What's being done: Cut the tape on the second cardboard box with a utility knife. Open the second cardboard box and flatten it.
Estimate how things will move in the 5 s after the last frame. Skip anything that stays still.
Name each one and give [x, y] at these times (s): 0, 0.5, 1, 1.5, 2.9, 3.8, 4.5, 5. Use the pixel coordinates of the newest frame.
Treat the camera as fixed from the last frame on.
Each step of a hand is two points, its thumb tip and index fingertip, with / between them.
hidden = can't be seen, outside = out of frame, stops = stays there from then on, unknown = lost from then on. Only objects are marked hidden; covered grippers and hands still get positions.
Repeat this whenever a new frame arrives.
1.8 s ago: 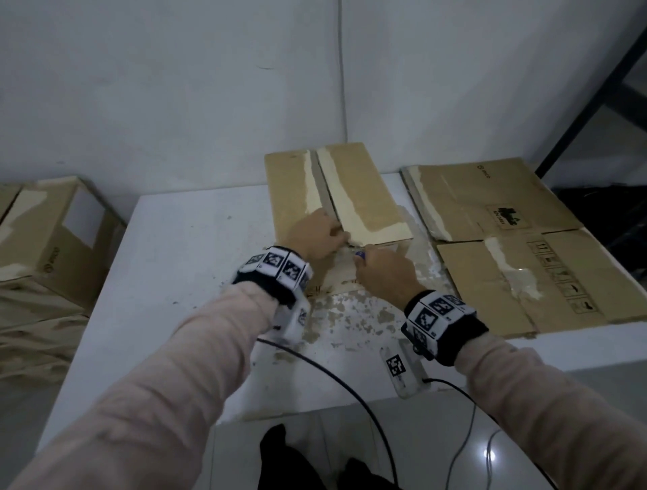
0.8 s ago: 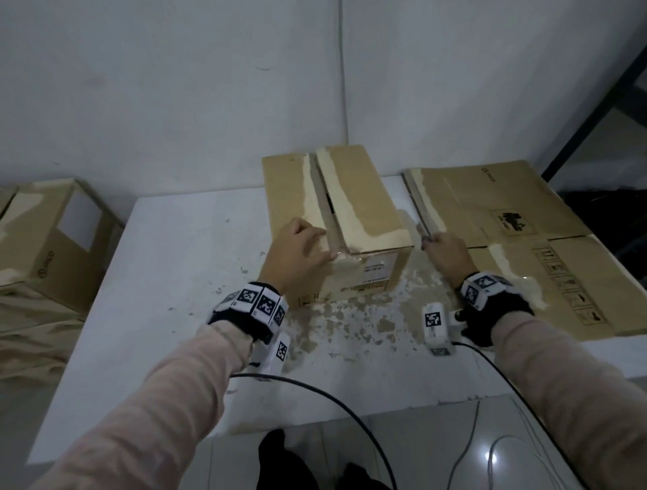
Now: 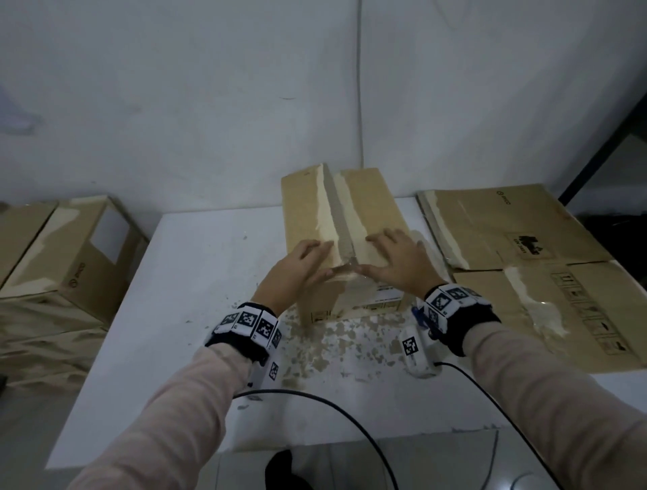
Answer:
left hand: [331, 266]/[329, 240] [262, 265]/[238, 248] [288, 254]/[293, 241] [325, 246]/[295, 235] [287, 256]/[273, 230] [285, 246]/[285, 220] [279, 241]/[282, 220] [310, 224]/[309, 211]
right hand: [353, 268]/[367, 238] [458, 213]/[455, 211] [387, 262]/[387, 250] [383, 265]/[389, 256] [350, 229]/[355, 222] [327, 188]/[329, 159] [377, 191]/[386, 166] [436, 217]/[438, 213]

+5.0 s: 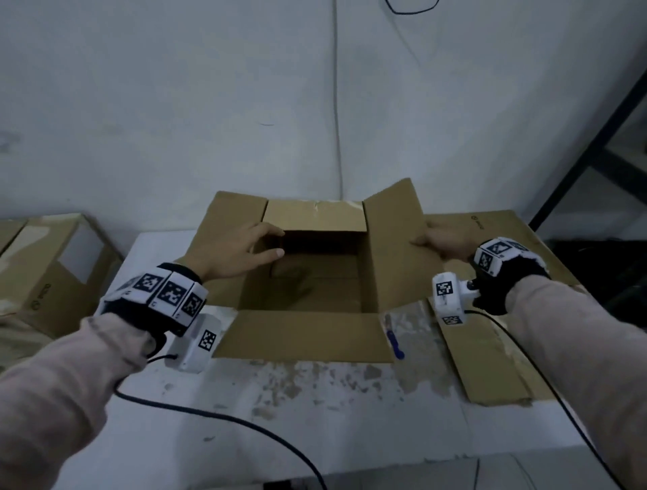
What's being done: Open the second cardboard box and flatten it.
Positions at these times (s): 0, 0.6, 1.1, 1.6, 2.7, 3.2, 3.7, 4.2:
cardboard box with barcode shipping label: [315, 275] [319, 266] [274, 255] [240, 242] [240, 260] [228, 268] [234, 259] [252, 260]
left hand: [282, 251]/[282, 236] [311, 275]/[296, 230] [211, 260]/[216, 232] [221, 212]/[153, 191] [229, 230]/[173, 210] [198, 253]/[161, 233] [189, 235]/[177, 218] [189, 243]/[182, 215]
right hand: [407, 243]/[410, 239] [336, 167]/[332, 179] [311, 240]/[322, 261] [286, 178]/[289, 171] [245, 303]/[239, 283] [257, 293]/[260, 264] [290, 154]/[283, 173] [290, 199]/[285, 196]

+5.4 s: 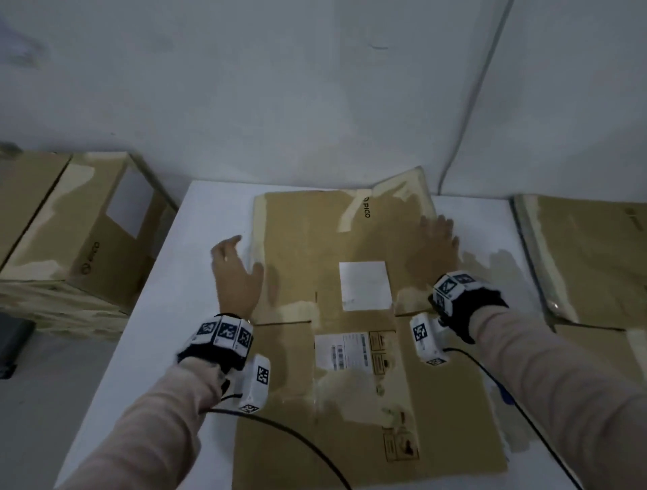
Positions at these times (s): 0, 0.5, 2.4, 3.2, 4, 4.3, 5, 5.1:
cardboard box with barcode shipping label: [359, 323] [338, 296] [366, 381] outside outside outside [635, 359] [635, 359]
left hand: [255, 263]/[237, 237] [333, 256]/[323, 248] [240, 350]/[244, 352] [539, 345]/[549, 372] [578, 360]/[553, 337] [584, 360]/[557, 335] [309, 402]/[313, 403] [241, 417]/[248, 416]
right hand: [413, 253]/[426, 218] [368, 240]/[386, 216] [475, 360]/[482, 349] outside outside outside [361, 293]/[354, 300] [271, 300]/[261, 309]

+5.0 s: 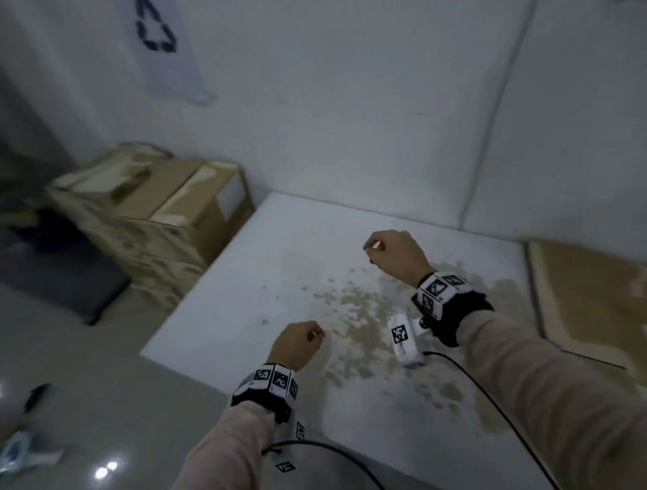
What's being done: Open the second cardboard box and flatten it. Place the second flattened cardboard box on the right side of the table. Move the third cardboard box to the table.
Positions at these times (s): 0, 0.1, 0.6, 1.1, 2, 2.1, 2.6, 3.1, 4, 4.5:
cardboard box with torn, taped seam: [184, 210] [184, 210] [184, 210] [188, 207] [201, 201] [208, 195] [298, 205] [398, 257] [430, 226] [419, 235]
left hand: [319, 333]/[321, 338] [270, 328]/[274, 332] [116, 289]/[119, 296] [109, 212]/[101, 202] [121, 197]/[126, 197] [123, 190]/[129, 189] [203, 207]/[213, 203] [323, 249]/[319, 252] [396, 190]/[403, 217] [387, 218]/[395, 229]
right hand: [369, 250]/[363, 254] [311, 240]/[303, 243] [167, 210]/[164, 214] [170, 207]/[189, 210] [172, 204]/[195, 203] [178, 199]/[199, 196] [271, 225]/[293, 224] [410, 280]/[429, 279] [418, 201]/[423, 207] [461, 201]/[466, 224]

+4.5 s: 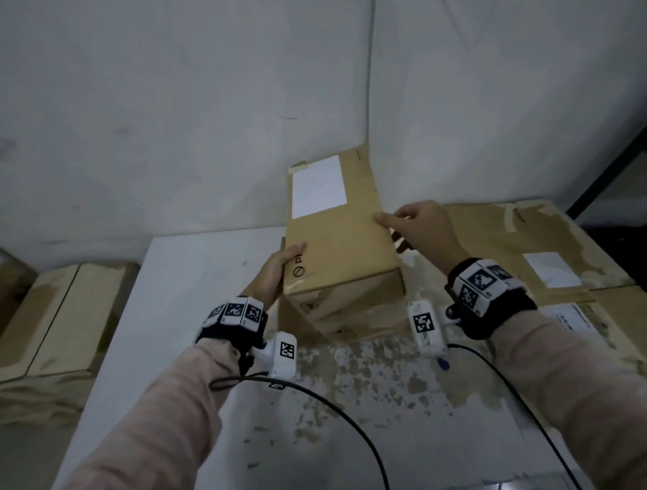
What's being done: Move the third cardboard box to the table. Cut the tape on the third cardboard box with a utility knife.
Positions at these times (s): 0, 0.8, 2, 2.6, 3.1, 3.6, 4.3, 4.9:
cardboard box with torn, taped seam: [339, 242] [339, 284] [324, 280] [309, 270] [308, 270] [307, 273] [314, 274] [314, 279]
blue utility knife: [443, 363] hidden [335, 192] [313, 206] [312, 215] [311, 220] hidden hidden
left hand: [306, 246]/[318, 253] [272, 289]/[284, 309] [295, 252]/[268, 226] [293, 246]/[278, 215] [296, 246]/[280, 216] [296, 245]/[280, 216] [295, 246]/[280, 220] [302, 288]/[300, 261]
right hand: [375, 210]/[386, 229] [423, 281]/[421, 288] [341, 193]/[346, 199] [319, 211]/[327, 217] [318, 224]/[324, 227] [317, 227]/[322, 232] [327, 267]/[328, 272] [332, 282]/[336, 289]

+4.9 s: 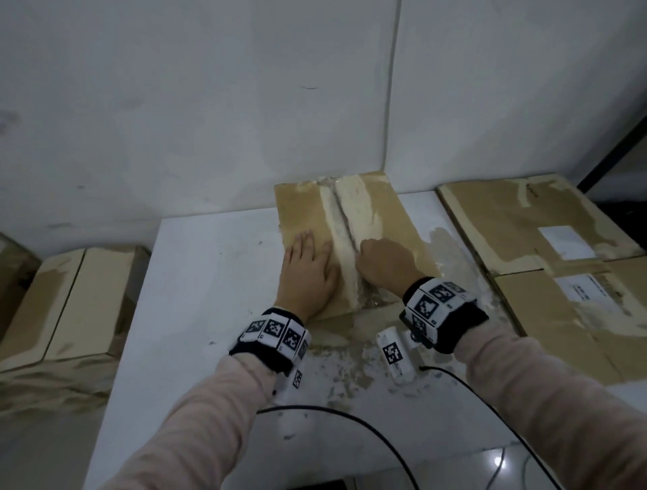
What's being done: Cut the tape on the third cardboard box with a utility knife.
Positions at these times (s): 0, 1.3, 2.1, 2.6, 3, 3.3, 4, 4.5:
cardboard box with torn, taped seam: [349, 253] [359, 266] [363, 276] [370, 286] [369, 281] stops
blue utility knife: hidden hidden [385, 316] [394, 322] [397, 337] [373, 342] [376, 336] [373, 336]
left hand: [334, 263]/[327, 236] [338, 275]/[326, 251] [356, 314]/[331, 273] [346, 334]/[335, 316] [325, 329]/[334, 302] [311, 334]/[326, 310] [326, 325]/[336, 299] [332, 337]/[334, 328]
right hand: [363, 256]/[368, 263] [375, 286]/[374, 277] [395, 328]/[396, 332] [399, 336]/[400, 327] [400, 343]/[403, 352] [381, 346]/[392, 351] [375, 339]/[383, 335] [367, 330]/[382, 355]

